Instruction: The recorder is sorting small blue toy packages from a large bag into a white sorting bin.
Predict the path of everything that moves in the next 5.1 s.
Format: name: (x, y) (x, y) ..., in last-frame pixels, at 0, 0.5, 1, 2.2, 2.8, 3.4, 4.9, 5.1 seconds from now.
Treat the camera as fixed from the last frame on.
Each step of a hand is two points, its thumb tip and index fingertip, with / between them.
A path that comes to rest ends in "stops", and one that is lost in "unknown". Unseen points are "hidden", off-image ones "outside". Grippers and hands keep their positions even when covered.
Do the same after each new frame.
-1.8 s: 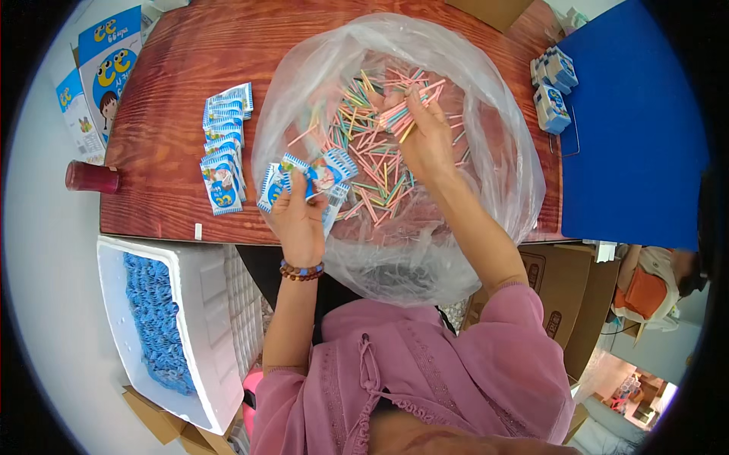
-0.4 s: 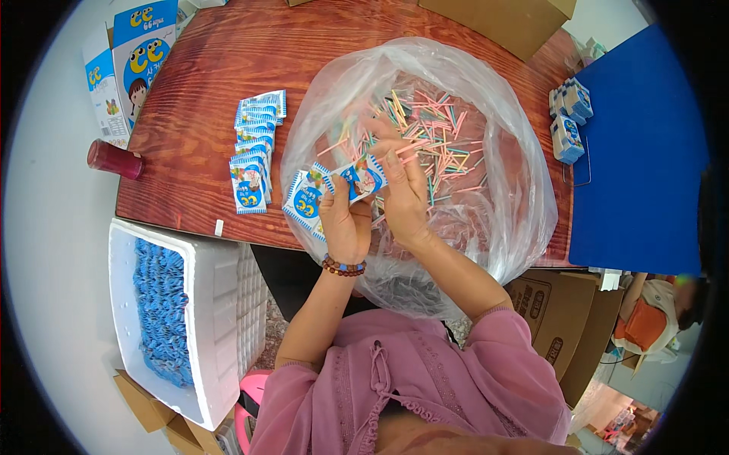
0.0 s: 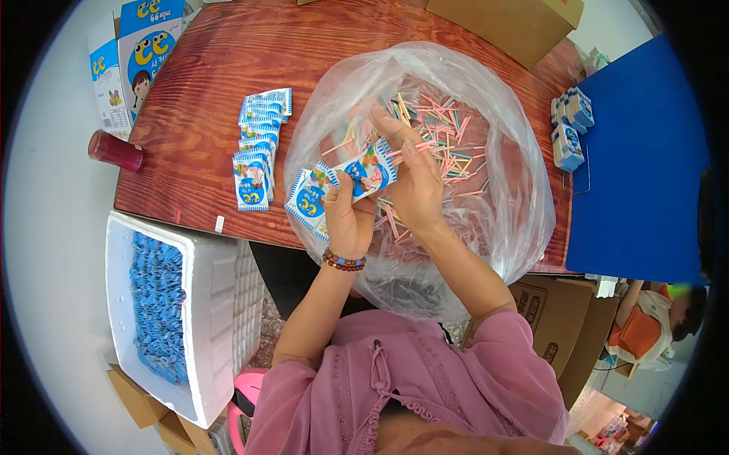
blue and white candy packet: (367, 172) (362, 168) (354, 161) (249, 195) stops
blue and white candy packet: (312, 197) (312, 197) (312, 197) (314, 192) (330, 190) (340, 198) stops
left hand: (337, 171)/(357, 158) (339, 170)/(353, 160) (326, 162)/(331, 149) (311, 208)/(292, 191) (323, 187)/(322, 182) (324, 192)/(327, 190) (308, 196)/(319, 190) (308, 195)/(319, 190)
right hand: (409, 142)/(383, 123) (384, 142)/(370, 113) (370, 164)/(363, 153) (338, 187)/(352, 176) (345, 186)/(345, 178) (355, 189)/(359, 195) (392, 126)/(393, 123) (390, 124)/(392, 116)

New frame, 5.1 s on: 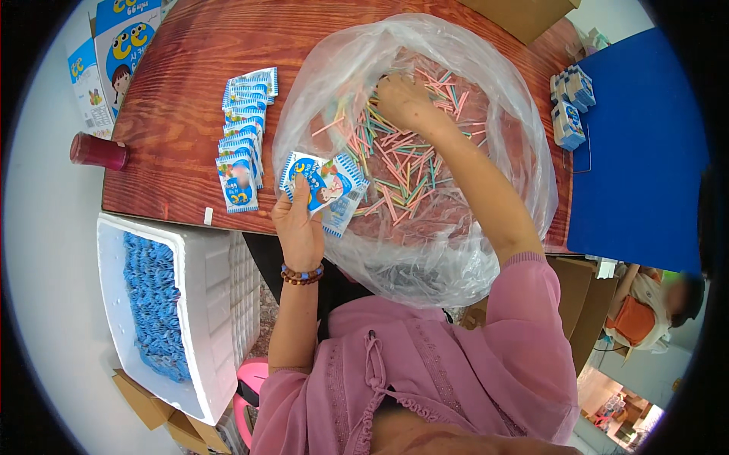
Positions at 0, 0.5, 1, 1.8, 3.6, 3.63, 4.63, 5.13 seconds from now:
blue and white candy packet: (331, 183) (334, 185) (335, 185) (354, 164) (345, 162) (344, 161) (347, 175) (344, 171)
bunch of colorful candy sticks: hidden (413, 84) (402, 106) (435, 106) (367, 140) (363, 140) (372, 138) (353, 140)
left hand: (298, 180)/(310, 174) (305, 181)/(315, 174) (304, 181)/(315, 173) (324, 160)/(337, 161) (317, 162)/(333, 154) (314, 162)/(331, 154) (315, 172)/(324, 164) (316, 167)/(328, 158)
right hand: (383, 100)/(385, 92) (406, 93)/(405, 86) (393, 111)/(392, 106) (434, 96)/(412, 91) (429, 101)/(416, 97) (427, 103)/(417, 100) (372, 152)/(373, 145) (362, 161)/(358, 149)

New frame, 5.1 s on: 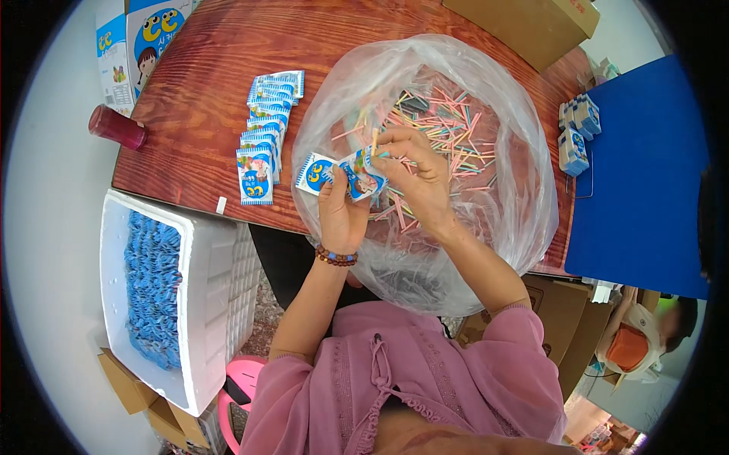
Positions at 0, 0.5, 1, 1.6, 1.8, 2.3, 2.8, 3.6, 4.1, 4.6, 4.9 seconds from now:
blue and white candy packet: (361, 175) (367, 165) (376, 150) (368, 163) (328, 163) (257, 179) (256, 187) stops
blue and white candy packet: (363, 202) (363, 202) (363, 202) (363, 202) (363, 202) (363, 202) (351, 204) (349, 183) stops
left hand: (335, 169)/(347, 161) (340, 163)/(352, 156) (334, 164)/(347, 151) (364, 164)/(357, 143) (329, 167)/(327, 158) (265, 191)/(239, 177) (326, 212)/(305, 189) (339, 177)/(343, 173) (333, 174)/(334, 169) (333, 171)/(341, 168) (327, 178)/(336, 175)
right hand: (381, 166)/(379, 154) (390, 149)/(384, 130) (396, 160)/(398, 149) (393, 146)/(386, 142) (343, 149)/(342, 149) (281, 153)/(289, 153) (363, 188)/(366, 167) (371, 173)/(371, 176) (374, 169)/(370, 172) (372, 207)/(362, 187) (390, 195)/(379, 185)

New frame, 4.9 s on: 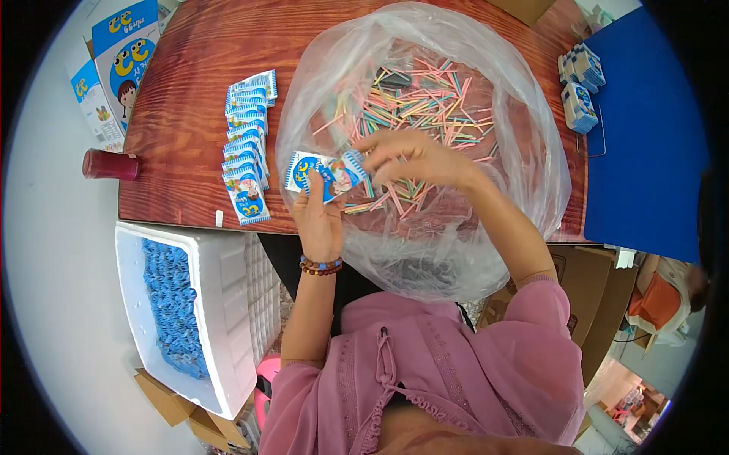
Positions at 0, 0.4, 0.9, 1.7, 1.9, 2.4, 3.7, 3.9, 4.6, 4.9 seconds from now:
blue and white candy packet: (342, 174) (341, 178) (342, 178) (351, 174) (363, 161) (372, 167) (376, 136) (378, 139) (250, 193) (252, 192)
bunch of colorful candy sticks: hidden hidden (399, 83) (431, 102) (429, 118) (410, 133) hidden hidden hidden hidden
left hand: (316, 175)/(325, 169) (312, 179)/(323, 172) (310, 180)/(323, 169) (322, 173)/(331, 167) (333, 162)/(343, 160) (346, 167)/(357, 164) (321, 164)/(326, 145) (336, 162)/(322, 141) (250, 208)/(232, 200) (264, 200)/(237, 190)
right hand: (381, 183)/(368, 174) (380, 101)/(385, 87) (396, 96)/(396, 89) (427, 90)/(412, 94) (442, 97)/(413, 99) (426, 116)/(400, 109) (401, 138)/(392, 134) (400, 143)/(395, 133) (257, 176)/(263, 175) (310, 155)/(320, 146)

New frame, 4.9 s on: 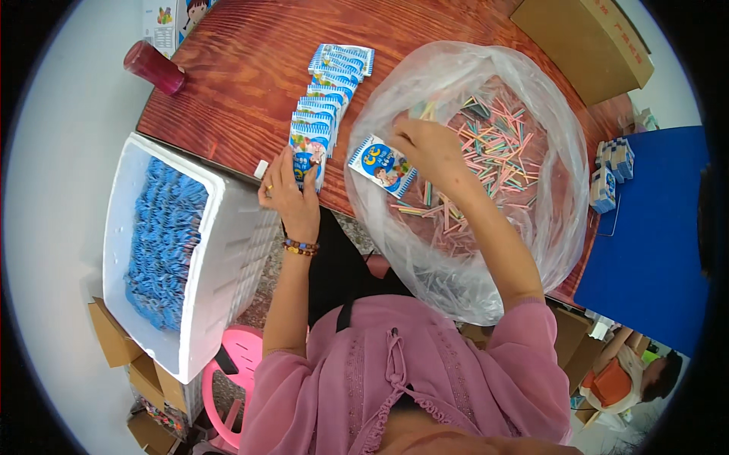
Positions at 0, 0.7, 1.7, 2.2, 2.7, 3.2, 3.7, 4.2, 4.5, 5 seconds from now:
blue and white candy packet: (384, 166) (384, 166) (414, 176) (422, 170) (417, 171) (416, 174) (406, 175) stops
left hand: (314, 167)/(290, 147) (322, 168)/(294, 149) (401, 167)/(398, 155) (398, 162)/(399, 160) (382, 158)/(390, 162) (378, 165)/(389, 166) (369, 170)/(382, 172) stops
right hand: (386, 142)/(394, 138) (402, 166)/(415, 154) (428, 163)/(424, 162) (435, 167)/(436, 172) (458, 167)/(458, 166) (458, 188)/(451, 177) (495, 157)/(486, 132) (493, 147)/(492, 137) (494, 142)/(497, 124) (494, 139)/(489, 135)

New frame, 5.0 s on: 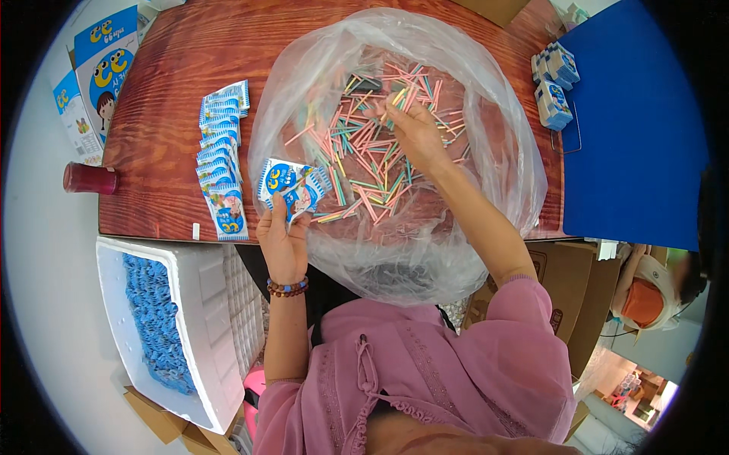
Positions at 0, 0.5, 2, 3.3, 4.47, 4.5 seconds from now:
blue and white candy packet: (304, 191) (305, 191) (323, 177) (296, 170) (225, 207) (225, 207)
bunch of colorful candy sticks: (402, 99) (388, 120) (340, 149) hidden hidden hidden
left hand: (274, 199)/(285, 194) (275, 199)/(285, 192) (299, 176)/(308, 171) (292, 176)/(290, 168) (248, 219)/(217, 216) (247, 219)/(216, 216)
right hand: (388, 109)/(382, 107) (377, 125)/(377, 119) (356, 145)/(334, 151) (306, 166)/(301, 150) (308, 181)/(316, 159) (308, 180)/(316, 162)

